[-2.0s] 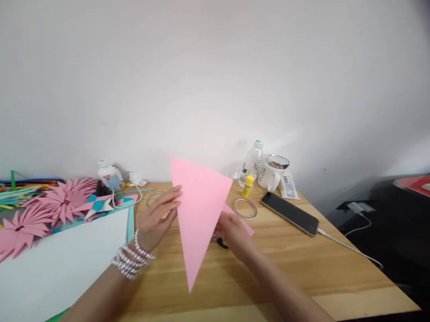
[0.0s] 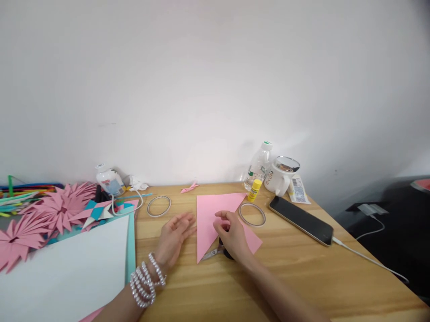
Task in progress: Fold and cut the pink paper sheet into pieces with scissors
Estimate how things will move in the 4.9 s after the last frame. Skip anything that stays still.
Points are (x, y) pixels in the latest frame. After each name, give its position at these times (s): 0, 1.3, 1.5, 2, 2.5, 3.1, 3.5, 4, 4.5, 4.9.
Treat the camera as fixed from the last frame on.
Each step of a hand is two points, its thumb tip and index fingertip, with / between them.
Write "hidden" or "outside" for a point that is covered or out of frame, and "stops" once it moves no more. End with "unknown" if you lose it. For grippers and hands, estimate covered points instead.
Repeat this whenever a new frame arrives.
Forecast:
large pink paper sheet: (213, 216) (201, 224) (203, 227) (201, 252) (196, 250) (198, 242) (199, 260) (200, 264) (204, 280) (204, 282)
left hand: (191, 219)/(189, 215) (178, 218)/(183, 214) (178, 220)/(179, 216) (164, 207)/(179, 216) (198, 225)/(197, 224) (189, 200)/(190, 196) (196, 225)/(195, 222) stops
right hand: (218, 223)/(217, 215) (227, 208)/(224, 216) (228, 207)/(229, 215) (230, 220)/(236, 234) unknown

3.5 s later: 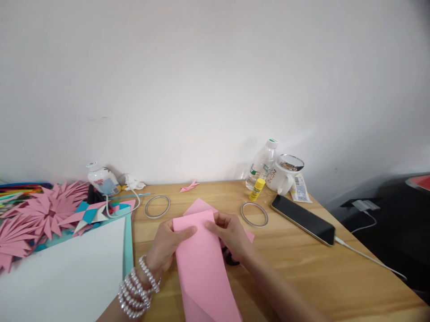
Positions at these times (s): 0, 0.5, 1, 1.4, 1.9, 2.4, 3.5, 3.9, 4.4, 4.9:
large pink paper sheet: (204, 268) (205, 273) (209, 290) (209, 291) (208, 290) (211, 292) (219, 258) (207, 224) (209, 225) (210, 227)
left hand: (199, 229)/(197, 225) (199, 228)/(196, 225) (199, 230)/(198, 228) (199, 229)/(199, 228) (198, 230)/(198, 230) (198, 232)/(199, 232) (189, 222)/(189, 222) (173, 211)/(173, 209) (178, 212)/(175, 212) (179, 212)/(176, 214)
right hand: (205, 223)/(206, 228) (208, 222)/(212, 231) (211, 223)/(218, 234) (211, 224)/(220, 234) (211, 223)/(220, 234) (211, 224)/(222, 234) (230, 246)/(245, 244) (239, 213)/(243, 217) (238, 214)/(239, 213) (242, 210)/(242, 215)

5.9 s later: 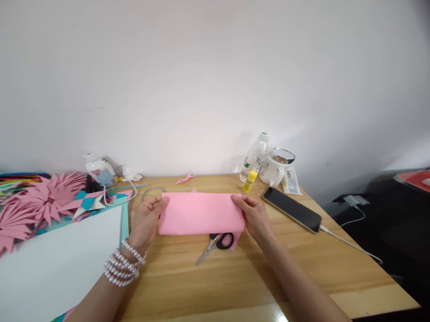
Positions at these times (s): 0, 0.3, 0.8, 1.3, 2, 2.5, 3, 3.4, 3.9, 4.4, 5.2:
large pink paper sheet: (201, 214) (201, 215) (201, 213) (201, 214) (200, 215) (201, 214) (201, 214) (201, 214) (200, 205) (204, 251) (205, 269)
left hand: (172, 199)/(170, 201) (173, 200)/(171, 203) (171, 201)/(170, 201) (170, 201)/(170, 202) (171, 200)/(167, 202) (171, 200)/(169, 202) (171, 200)/(169, 204) (171, 200)/(169, 206) (166, 199)/(165, 199) (161, 258)/(167, 267) (170, 307)/(163, 303)
right hand: (234, 197)/(234, 203) (235, 196)/(234, 202) (234, 197)/(234, 203) (234, 197)/(233, 203) (234, 197)/(234, 202) (235, 197)/(236, 200) (236, 197)/(236, 201) (236, 197)/(236, 201) (236, 200)/(239, 204) (247, 267)/(245, 273) (258, 304)/(253, 305)

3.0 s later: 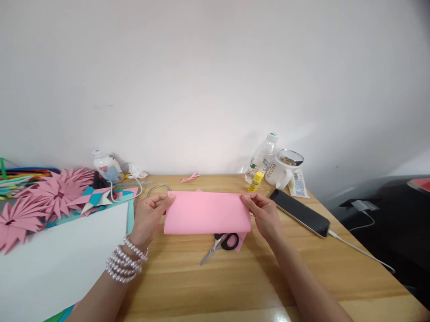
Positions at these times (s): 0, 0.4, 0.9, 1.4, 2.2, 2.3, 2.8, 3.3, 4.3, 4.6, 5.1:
large pink paper sheet: (207, 213) (207, 214) (206, 204) (210, 250) (210, 268) (210, 267) (210, 263) (210, 262) (211, 265) stops
black-handled scissors: (220, 243) (220, 243) (220, 243) (220, 243) (220, 243) (220, 243) (220, 243) (220, 243) (221, 228) (221, 218) (219, 211)
pink paper strip: (241, 241) (241, 241) (241, 241) (241, 241) (241, 241) (241, 241) (241, 241) (241, 241) (241, 241) (211, 203) (217, 199)
left hand: (178, 198)/(175, 202) (177, 198)/(175, 203) (173, 197)/(171, 197) (167, 255)/(173, 264) (176, 303)/(168, 300) (182, 293)/(172, 292) (194, 294)/(211, 284) (199, 274)/(209, 266) (197, 275)/(221, 261) stops
right hand: (243, 197)/(243, 201) (242, 197)/(243, 202) (243, 200)/(245, 204) (254, 268)/(251, 274) (264, 306)/(259, 307) (259, 300)/(254, 299) (261, 308)/(239, 296) (239, 292)/(233, 287) (231, 217)/(222, 217) (227, 219)/(219, 204) (224, 229)/(218, 227)

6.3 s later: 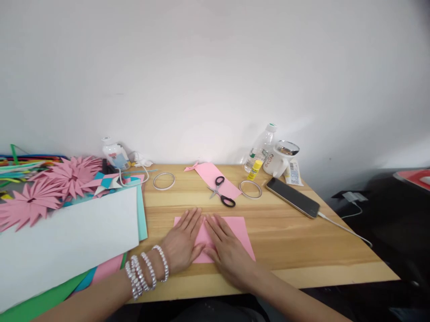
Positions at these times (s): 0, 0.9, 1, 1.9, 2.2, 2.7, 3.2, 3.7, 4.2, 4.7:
large pink paper sheet: (212, 239) (217, 238) (216, 238) (215, 239) (213, 238) (214, 243) (214, 186) (209, 172) (203, 187) (204, 181)
left hand: (204, 244)/(205, 218) (204, 242)/(201, 217) (200, 241)/(195, 216) (196, 249)/(198, 214) (200, 273)/(207, 243) (195, 239)/(196, 245) (175, 190)/(178, 187) (172, 178)/(172, 175) (199, 189)/(196, 178) (192, 185)/(192, 179)
right hand: (205, 248)/(204, 222) (240, 242)/(239, 221) (240, 243)/(240, 221) (244, 228)/(238, 227) (272, 199)/(274, 193) (284, 197)/(287, 182) (276, 194)/(281, 180) (230, 186)/(209, 183) (213, 192)/(206, 177) (215, 188)/(215, 194)

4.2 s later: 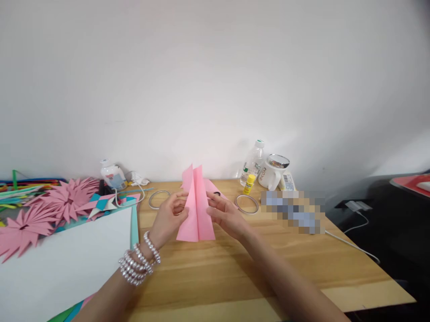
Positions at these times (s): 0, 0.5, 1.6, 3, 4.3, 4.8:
large pink paper sheet: (197, 206) (198, 199) (198, 218) (192, 207) (188, 207) (188, 208)
left hand: (193, 208)/(190, 197) (186, 204)/(187, 197) (171, 206)/(172, 206) (177, 196)/(173, 188) (187, 204)/(183, 201) (188, 204)/(183, 200)
right hand: (206, 211)/(200, 195) (209, 206)/(210, 212) (230, 203)/(229, 204) (210, 219)/(212, 215) (208, 218)/(211, 219) (208, 218)/(211, 221)

